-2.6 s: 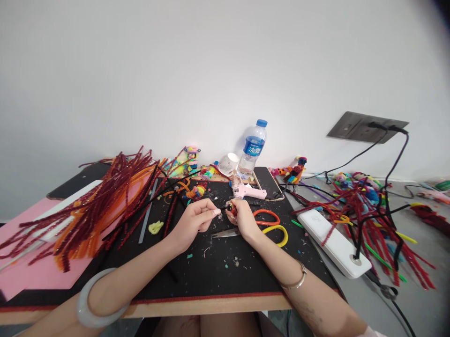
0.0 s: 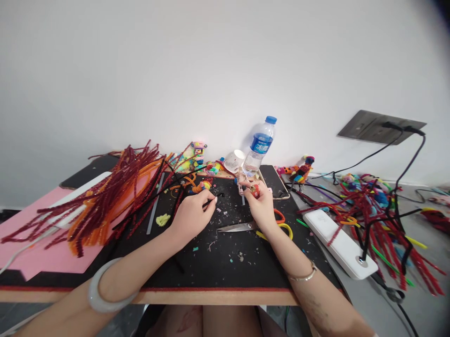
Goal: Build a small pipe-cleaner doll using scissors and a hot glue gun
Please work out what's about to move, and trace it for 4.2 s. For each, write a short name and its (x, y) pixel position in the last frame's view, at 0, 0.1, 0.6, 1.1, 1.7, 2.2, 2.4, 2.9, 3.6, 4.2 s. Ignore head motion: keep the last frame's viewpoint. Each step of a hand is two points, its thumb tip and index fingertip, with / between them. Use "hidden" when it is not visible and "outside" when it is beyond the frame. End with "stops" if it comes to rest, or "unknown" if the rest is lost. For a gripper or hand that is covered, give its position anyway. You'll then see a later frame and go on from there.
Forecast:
red lighter: (255, 191) (253, 192) (245, 197) (241, 201) (244, 194) (238, 201) (239, 202) (251, 195) (247, 199) (243, 198)
short black pipe cleaner: (214, 198) (214, 199) (212, 188) (212, 197) (209, 194) (220, 201) (220, 203) (233, 193) (230, 202) (225, 196)
left hand: (214, 201)/(213, 205) (214, 200)/(213, 205) (210, 192)/(211, 196) (226, 201)/(224, 202) (217, 196)/(206, 207) (219, 205)/(214, 210) (220, 207)/(213, 213) (225, 207)/(209, 218) (228, 204)/(232, 215) (230, 206)/(225, 211)
right hand: (247, 189)/(241, 185) (244, 191)/(238, 185) (236, 199)/(230, 189) (227, 204)/(225, 189) (233, 197)/(231, 191) (222, 207)/(225, 201) (221, 206)/(225, 205) (243, 189)/(253, 195) (233, 199)/(239, 201) (247, 185)/(237, 199)

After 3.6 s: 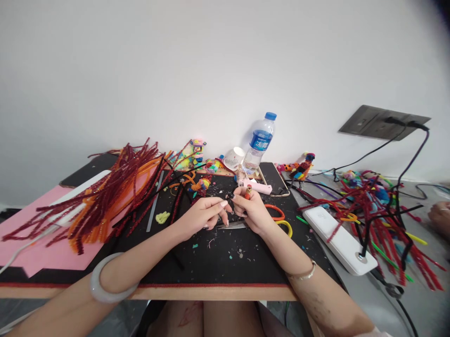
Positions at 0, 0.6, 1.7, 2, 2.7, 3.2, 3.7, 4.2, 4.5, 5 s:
red lighter: (247, 196) (242, 195) (238, 200) stops
left hand: (227, 202)/(231, 213) (229, 203)/(224, 209) (236, 210)/(228, 215) stops
right hand: (232, 196)/(238, 199) (246, 182)/(237, 196) (241, 192)/(241, 205) (240, 192)/(240, 206) (240, 192)/(240, 205) (241, 188)/(242, 202) (240, 190)/(241, 202) stops

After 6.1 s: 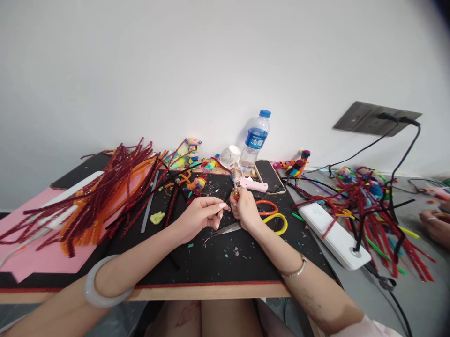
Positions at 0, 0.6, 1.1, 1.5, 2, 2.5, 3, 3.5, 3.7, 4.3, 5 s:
short black pipe cleaner: (227, 197) (227, 196) (226, 196) (226, 196) (226, 196) (227, 196) (226, 197) (226, 197) (226, 197) (222, 192) (204, 176)
left hand: (225, 206)/(226, 211) (227, 205)/(222, 212) (227, 205)/(222, 213) (227, 206)/(222, 213) (227, 206)/(221, 213) (227, 207)/(221, 213) (227, 206)/(221, 213) (228, 206)/(221, 214) (227, 206)/(221, 215) (222, 200)/(218, 208) (203, 186)/(202, 190)
right hand: (237, 189)/(237, 202) (237, 188)/(237, 203) (236, 189)/(236, 203) (235, 189)/(236, 203) (238, 184)/(237, 203) (236, 188)/(237, 203) (237, 186)/(237, 202) (236, 189)/(236, 204) (235, 189)/(236, 204) (239, 183)/(234, 202) (236, 198)/(229, 183)

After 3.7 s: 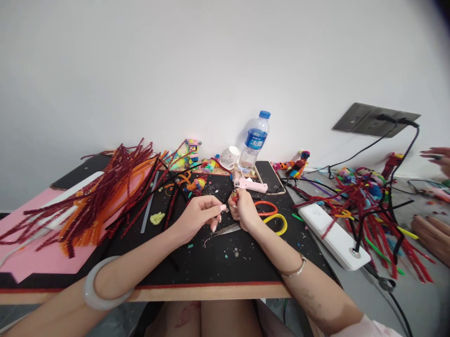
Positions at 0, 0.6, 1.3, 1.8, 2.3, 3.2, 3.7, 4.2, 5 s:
short black pipe cleaner: (226, 198) (222, 192) (204, 176) (186, 165) (188, 165) (202, 179) (206, 180) (205, 180) (210, 189)
scissors with red and yellow handles: (252, 223) (252, 223) (252, 223) (252, 223) (252, 223) (252, 223) (253, 224) (247, 207) (231, 208)
left hand: (227, 207)/(221, 215) (222, 201)/(218, 208) (203, 186)/(203, 191) (187, 174)/(187, 177) (189, 176)/(189, 180) (199, 186)/(202, 186) (201, 187)/(202, 186) (205, 188)/(200, 199) (210, 196)/(203, 207)
right hand: (235, 190)/(236, 205) (239, 184)/(234, 203) (236, 199)/(229, 184) (246, 191)/(236, 186) (254, 190)/(252, 197) (254, 194)/(248, 194) (275, 227)/(270, 224) (241, 212)/(252, 222) (226, 211)/(237, 227)

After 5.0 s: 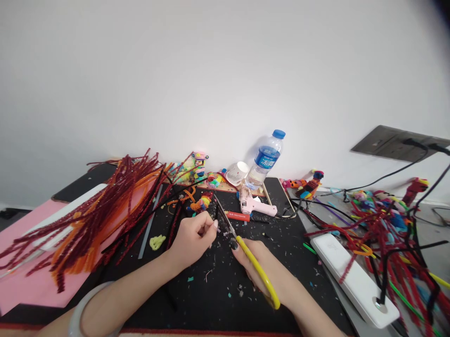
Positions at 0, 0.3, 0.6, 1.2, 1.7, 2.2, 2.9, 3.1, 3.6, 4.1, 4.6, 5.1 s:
short black pipe cleaner: (215, 214) (218, 216) (219, 218) (217, 222) (217, 223) (232, 242) (234, 260) stops
scissors with red and yellow handles: (238, 241) (237, 238) (236, 238) (236, 241) (236, 242) (259, 248) (275, 244) stops
multicolored pipe-cleaner doll: (202, 203) (202, 203) (202, 203) (202, 203) (202, 203) (202, 203) (202, 203) (202, 203) (202, 203) (203, 196) (196, 182) (186, 182)
left hand: (215, 223)/(207, 235) (218, 226)/(209, 238) (219, 228)/(210, 240) (219, 232)/(209, 243) (218, 233)/(208, 242) (222, 249)/(215, 258) (225, 267)/(214, 270) (230, 271)/(215, 269) (203, 210)/(194, 200) (201, 208)/(195, 189) (198, 198)/(188, 182) (188, 191)/(183, 185)
right hand: (232, 245)/(244, 264) (231, 242)/(244, 264) (230, 240)/(243, 264) (227, 243)/(243, 273) (230, 242)/(246, 271) (261, 258)/(273, 262) (291, 254)/(283, 246) (291, 250)/(278, 236) (252, 218)/(248, 223) (233, 217)/(228, 212) (236, 216)/(227, 206) (255, 219)/(250, 227)

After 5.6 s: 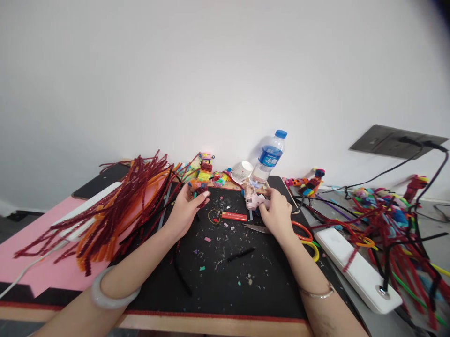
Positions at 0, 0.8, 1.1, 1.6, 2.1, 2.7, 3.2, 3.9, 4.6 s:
multicolored pipe-cleaner doll: (201, 179) (212, 193) (214, 194) (214, 195) (214, 195) (214, 194) (214, 194) (213, 194) (201, 190)
left hand: (208, 192)/(200, 180) (218, 206)/(208, 186) (219, 208)/(210, 187) (219, 209)/(211, 188) (220, 209)/(211, 188) (220, 208)/(211, 188) (219, 209)/(211, 188) (219, 207)/(210, 187) (209, 198)/(197, 182)
right hand: (265, 204)/(264, 192) (257, 204)/(256, 197) (251, 208)/(249, 203) (251, 208)/(250, 204) (250, 208)/(250, 205) (249, 208)/(250, 206) (251, 208)/(250, 205) (254, 205)/(253, 199) (250, 204)/(246, 205)

